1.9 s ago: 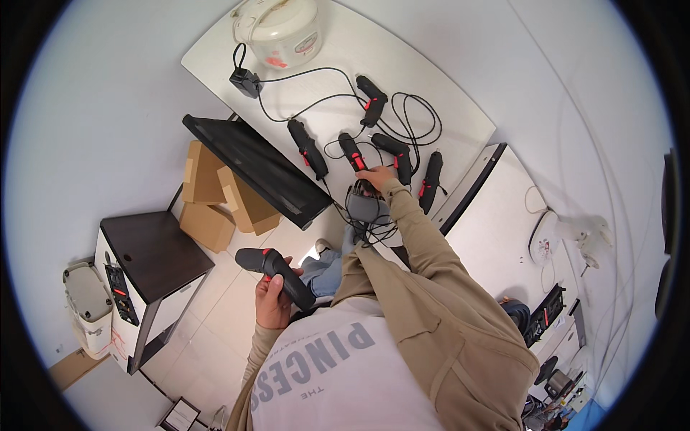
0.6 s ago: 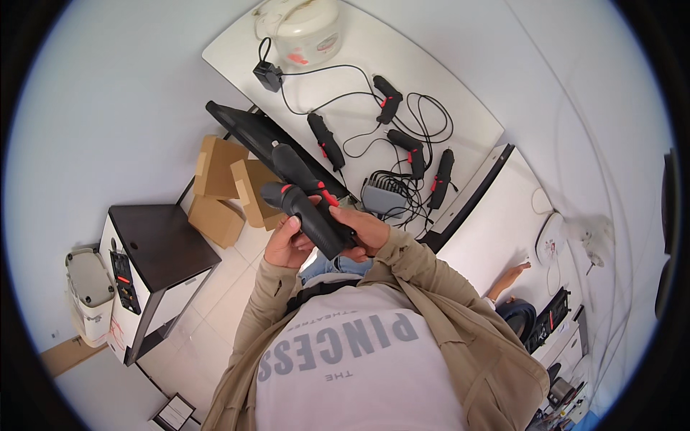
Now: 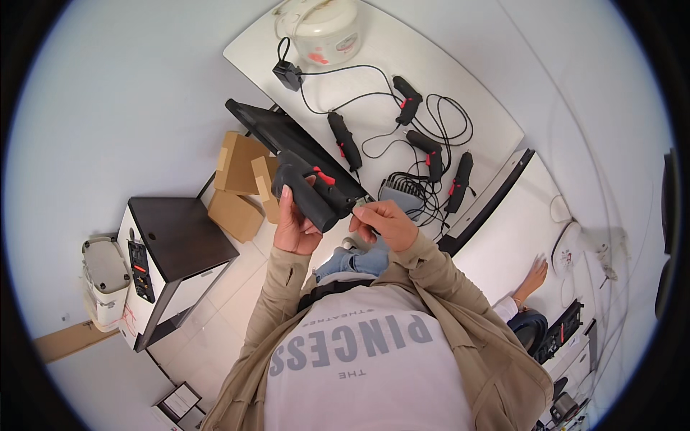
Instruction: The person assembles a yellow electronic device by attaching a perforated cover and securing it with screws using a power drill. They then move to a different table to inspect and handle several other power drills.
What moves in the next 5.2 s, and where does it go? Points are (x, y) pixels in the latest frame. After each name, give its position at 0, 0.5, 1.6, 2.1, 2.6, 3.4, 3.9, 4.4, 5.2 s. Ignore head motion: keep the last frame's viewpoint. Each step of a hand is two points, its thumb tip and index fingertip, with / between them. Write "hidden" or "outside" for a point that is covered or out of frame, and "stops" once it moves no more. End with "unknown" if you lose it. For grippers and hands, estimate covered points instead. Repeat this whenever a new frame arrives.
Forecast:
black and red pistol-grip cordless drill: (301, 193) (319, 179) (344, 167) (352, 163) (363, 163) (370, 162) (381, 158) (380, 156) (346, 140)
black and red straight cordless drill: (320, 179) (344, 163) (377, 158) (382, 159) (385, 160) (385, 138) (362, 120) (362, 121) (355, 118)
black charging cable: (367, 212) (389, 210) (409, 191) (399, 192) (399, 198) (408, 202) hidden hidden (394, 195)
left hand: (280, 186)/(312, 177) (297, 161)/(331, 162) (327, 149)/(356, 164) (338, 142)/(364, 159) (353, 143)/(372, 161) (363, 154)/(383, 159) (401, 180)/(394, 165) (402, 177)/(394, 156) (363, 143)/(367, 150)
right hand: (357, 209)/(353, 233) (377, 194)/(374, 214) (413, 192)/(399, 204) (419, 184)/(402, 197) (409, 188)/(404, 199) (399, 200)/(405, 194) (388, 204)/(405, 175) (394, 187)/(397, 172) (397, 177)/(399, 157)

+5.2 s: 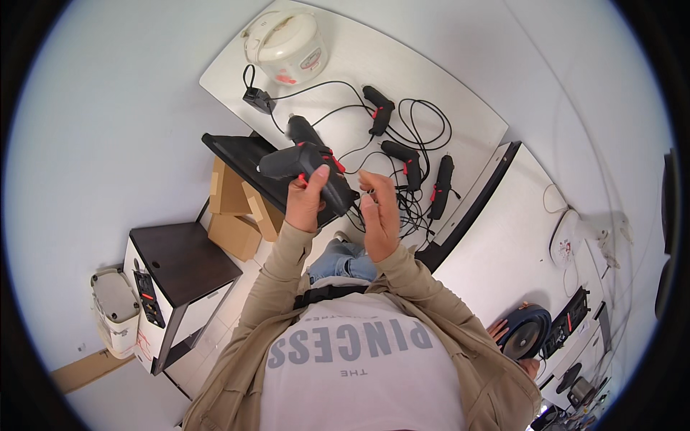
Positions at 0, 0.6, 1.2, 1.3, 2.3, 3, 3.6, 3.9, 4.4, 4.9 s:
black and red straight cordless drill: (315, 144) (320, 147) (324, 147) (328, 145) (327, 153) (325, 167) (339, 175) (342, 174) (346, 177) (347, 170)
black charging cable: (358, 219) (361, 224) (360, 222) (362, 222) (357, 188) (336, 200) (344, 197) stops
left hand: (325, 169)/(332, 174) (310, 166)/(332, 177) (305, 158)/(330, 171) (308, 157)/(332, 171) (310, 148)/(325, 163) (286, 149)/(312, 166) (302, 153)/(326, 171) (306, 152)/(327, 168) (318, 154)/(330, 173) (323, 150)/(330, 169)
right hand: (359, 201)/(360, 179) (357, 202)/(354, 219) (357, 199)/(359, 217) (359, 200)/(360, 218) (353, 200)/(359, 196) (341, 207)/(342, 197) (352, 213)/(352, 193) (355, 212)/(356, 196) (361, 212)/(363, 206) (350, 204)/(355, 198)

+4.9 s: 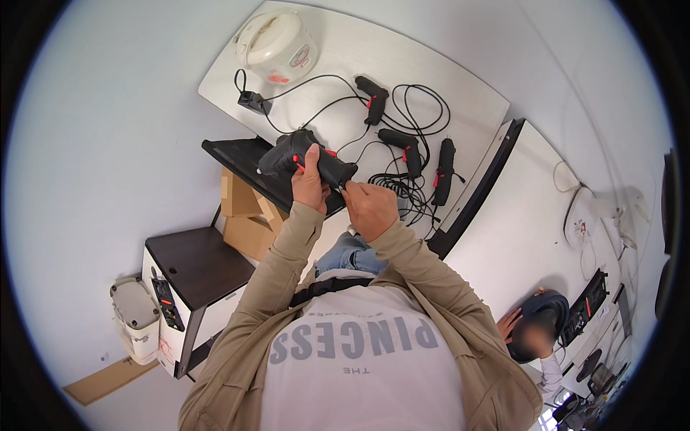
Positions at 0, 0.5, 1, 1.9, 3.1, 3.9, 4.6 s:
black and red pistol-grip cordless drill: (303, 154) (298, 154) (295, 157) (299, 169) (345, 155) (355, 134) (312, 147)
black and red straight cordless drill: (339, 162) (336, 162) (329, 159) (322, 161) (300, 190) (270, 244) (260, 234)
black charging cable: (342, 189) (343, 189) (339, 188) (331, 202) (358, 223) hidden hidden
left hand: (312, 145)/(321, 163) (309, 149)/(319, 162) (303, 149)/(317, 161) (280, 154)/(312, 164) (318, 199)/(324, 203) (287, 258)/(292, 256) (279, 257)/(281, 252)
right hand: (343, 195)/(347, 189) (341, 196)/(347, 190) (339, 195)/(344, 188) (320, 203)/(328, 197) (357, 198)/(349, 186) (358, 152)/(365, 154) (309, 221)/(306, 215)

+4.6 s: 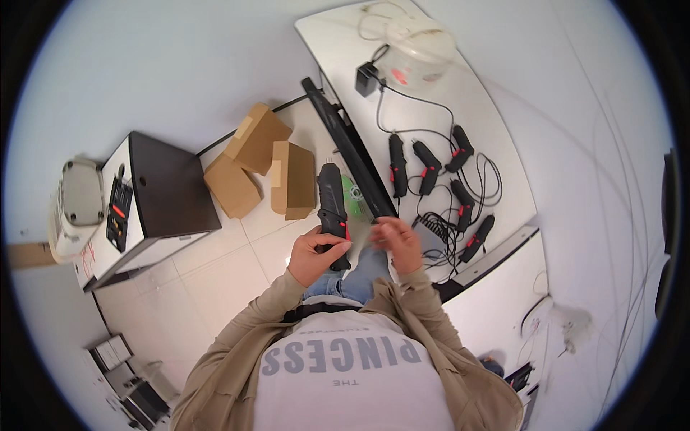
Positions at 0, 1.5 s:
black and red straight cordless drill: (333, 213) (199, 389)
left hand: (345, 247)/(347, 243) (187, 394)/(188, 387)
right hand: (386, 227)/(380, 218) (203, 386)/(215, 391)

